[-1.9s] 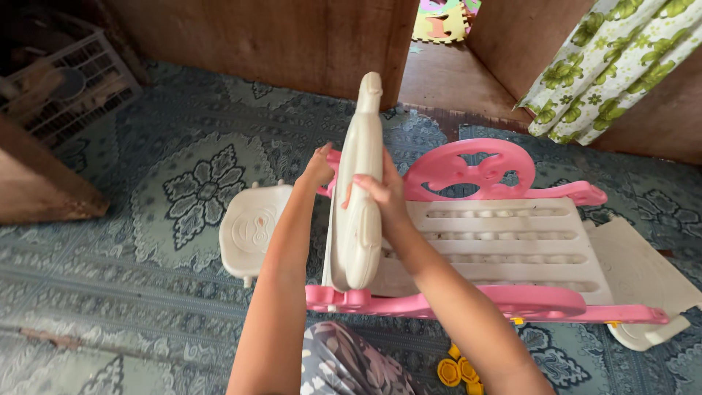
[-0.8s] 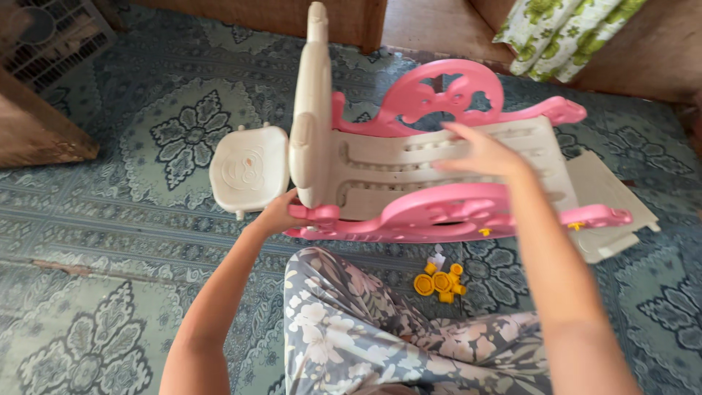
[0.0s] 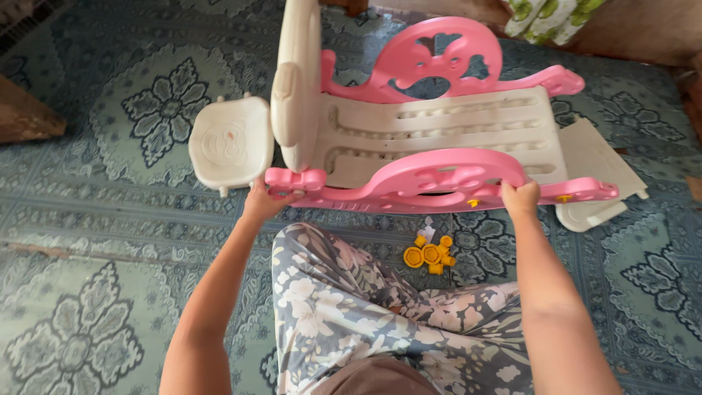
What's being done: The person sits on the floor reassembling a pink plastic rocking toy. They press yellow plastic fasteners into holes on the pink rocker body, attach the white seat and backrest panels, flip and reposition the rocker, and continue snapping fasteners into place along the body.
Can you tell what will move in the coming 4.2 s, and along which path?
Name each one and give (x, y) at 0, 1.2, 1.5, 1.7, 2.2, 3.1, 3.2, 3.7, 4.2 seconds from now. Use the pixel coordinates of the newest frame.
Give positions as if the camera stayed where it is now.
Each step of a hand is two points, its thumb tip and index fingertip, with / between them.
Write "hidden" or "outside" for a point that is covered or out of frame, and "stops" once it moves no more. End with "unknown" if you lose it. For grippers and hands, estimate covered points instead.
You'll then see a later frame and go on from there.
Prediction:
pink plastic rocker body: (433, 148) (443, 169) (447, 172) (449, 168) (449, 133) (458, 135) (457, 132) (467, 151) (464, 154)
white backrest panel with ears: (297, 82) (305, 27) (314, 26) (317, 23) (330, 10) (354, 16) (353, 15) (351, 35) (353, 37)
left hand: (299, 200)/(268, 180) (285, 143)/(248, 112) (283, 123)/(241, 90) (286, 112)/(242, 77) (298, 73)/(284, 64) (255, 60)/(267, 77) (269, 59)/(275, 76) (282, 98)/(286, 125) (318, 75)/(301, 101)
right hand: (504, 177)/(505, 176) (536, 140)/(539, 152) (547, 135)/(551, 155) (547, 128)/(557, 146) (533, 99)/(550, 116) (547, 93)/(569, 94) (547, 91)/(565, 93) (562, 102)/(578, 102) (590, 141)/(619, 132)

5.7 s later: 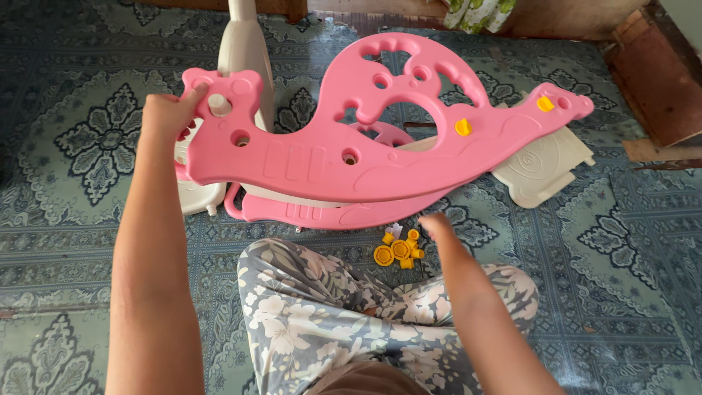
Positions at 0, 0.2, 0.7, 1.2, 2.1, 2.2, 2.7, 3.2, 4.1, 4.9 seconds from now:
pink plastic rocker body: (375, 143) (377, 144) (375, 144) (375, 142) (378, 143) (377, 142) (374, 139) (376, 145) (440, 160) (438, 161)
white backrest panel with ears: (245, 49) (245, 50) (242, 46) (238, 46) (250, 51) (252, 51) (247, 46) (253, 47) (324, 47) (324, 48)
small yellow plastic screw: (412, 236) (411, 238) (427, 226) (424, 157) (386, 228) (381, 234) (376, 244) stops
large yellow hexagonal cap nut: (384, 256) (384, 256) (384, 256) (384, 256) (384, 256) (384, 256) (379, 261) (383, 263) (396, 99) (300, 94)
left hand: (206, 86)/(191, 118) (208, 89)/(194, 120) (206, 89)/(195, 120) (206, 88)/(208, 114) (210, 84)/(201, 101) (210, 82)/(200, 102) (204, 81)/(194, 97) (214, 85)/(207, 116) (294, 72)/(277, 70) (308, 113)/(294, 82)
right hand: (415, 217)/(426, 225) (409, 232)/(419, 237) (419, 227)/(417, 224) (439, 162)/(425, 141) (385, 239)/(386, 230) (380, 242)/(384, 232) (386, 275)/(370, 257) (389, 279)/(373, 257) (386, 108)/(398, 87) (448, 110)/(468, 78)

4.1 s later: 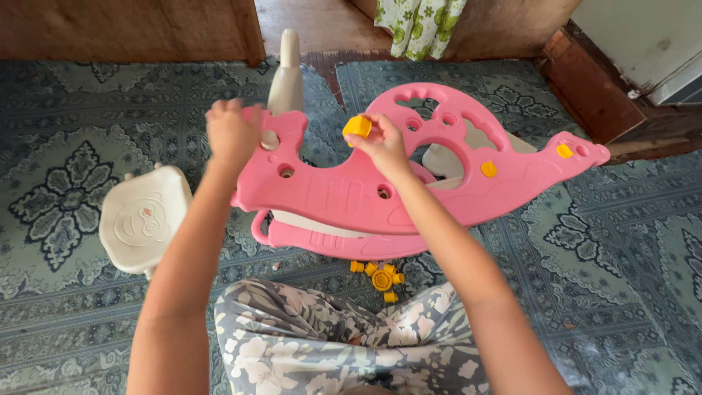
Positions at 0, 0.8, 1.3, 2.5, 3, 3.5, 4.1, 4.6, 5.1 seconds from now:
pink plastic rocker body: (406, 178) (405, 179) (402, 179) (403, 178) (403, 181) (403, 179) (405, 180) (426, 181) (424, 180)
white backrest panel with ears: (286, 88) (287, 88) (282, 89) (287, 88) (289, 89) (288, 88) (291, 88) (316, 85) (317, 82)
large yellow hexagonal cap nut: (358, 127) (268, 132) (266, 136) (270, 137) (272, 138) (274, 136) (279, 138) (305, 131) (304, 130)
left hand: (261, 113)/(244, 112) (278, 148)/(262, 121) (270, 152)/(260, 127) (279, 141)/(267, 116) (283, 136)/(257, 123) (268, 151)/(281, 128) (276, 157)/(286, 131) (319, 131)/(289, 122) (318, 129)/(291, 115)
right hand: (350, 137)/(359, 117) (406, 132)/(419, 102) (426, 152)/(440, 123) (435, 150)/(443, 122) (449, 153)/(462, 122) (448, 152)/(468, 126) (449, 153)/(460, 121) (468, 153)/(483, 121) (467, 153)/(483, 121)

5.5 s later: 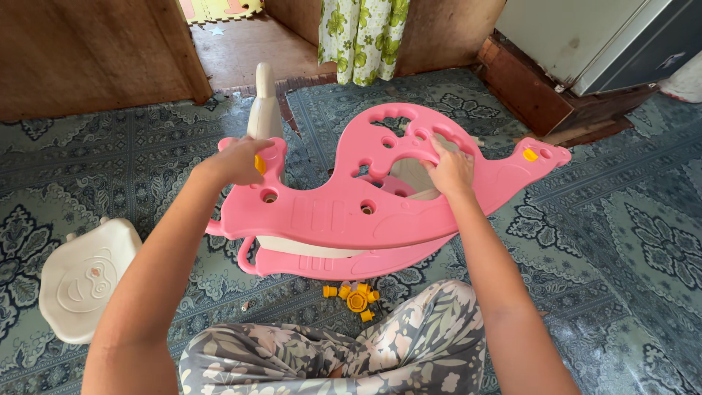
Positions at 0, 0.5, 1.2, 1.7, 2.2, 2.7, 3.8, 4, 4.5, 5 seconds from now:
left hand: (260, 183)/(270, 145) (262, 165)/(242, 156) (264, 156)/(240, 153) (257, 170)/(250, 149) (254, 178)/(253, 152) (264, 170)/(244, 159) (267, 166)/(248, 153) (264, 171)/(249, 152) (270, 161)/(242, 156) (268, 161)/(245, 160)

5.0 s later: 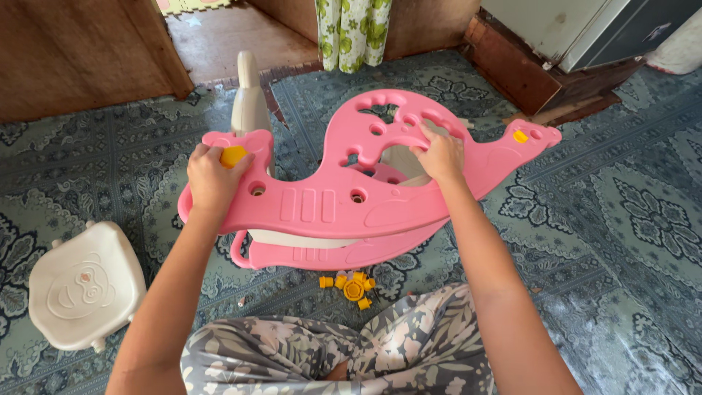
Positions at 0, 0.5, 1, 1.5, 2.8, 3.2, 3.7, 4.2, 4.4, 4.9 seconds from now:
pink plastic rocker body: (373, 185) (372, 184) (374, 188) (375, 186) (349, 187) stops
white backrest panel with ears: (250, 108) (250, 107) (252, 109) (248, 107) (183, 98) (181, 115) (188, 156) (190, 161) (187, 162) (184, 165)
large yellow hexagonal cap nut: (233, 157) (233, 156) (234, 161) (233, 159) (187, 207) (210, 233) (223, 264) (226, 268) stops
left hand: (250, 157)/(226, 157) (250, 158)/(221, 160) (234, 117)/(206, 133) (210, 132)/(209, 162) (133, 174)/(149, 197) (152, 211)/(169, 223) (165, 246)/(185, 244) (178, 237)/(196, 241) (122, 191)/(160, 182) (180, 116)/(160, 123)
right hand: (412, 151)/(420, 122) (413, 149)/(420, 119) (460, 131)/(470, 117) (502, 149)/(508, 157) (471, 163)/(477, 161) (468, 175)/(451, 169) (462, 208)/(434, 198) (460, 202)/(435, 198) (477, 198)/(463, 189) (465, 162)/(480, 145)

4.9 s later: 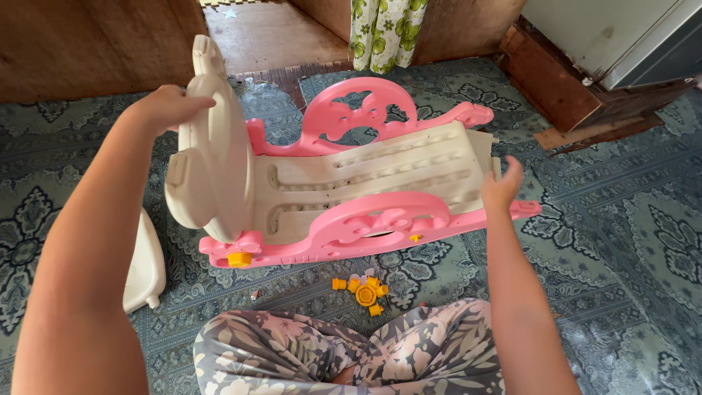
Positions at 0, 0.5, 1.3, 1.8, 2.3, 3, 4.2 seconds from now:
pink plastic rocker body: (364, 187) (365, 184) (383, 142) (385, 150) (383, 160) (382, 172) (409, 174)
white backrest panel with ears: (211, 151) (212, 153) (206, 140) (225, 175) (230, 198) (229, 211) (264, 239)
large yellow hexagonal cap nut: (366, 295) (366, 295) (366, 295) (366, 295) (366, 295) (363, 295) (293, 133)
left hand: (211, 104)/(192, 109) (211, 113)/(199, 117) (202, 162)/(184, 149) (223, 214)/(207, 206) (231, 256)/(219, 241) (225, 147)/(232, 153) (269, 163)/(226, 147)
right hand: (491, 172)/(509, 156) (471, 169)/(485, 180) (487, 173)/(497, 174) (486, 193)/(499, 188) (481, 208)/(490, 208) (362, 305)/(366, 286) (291, 146)/(295, 119)

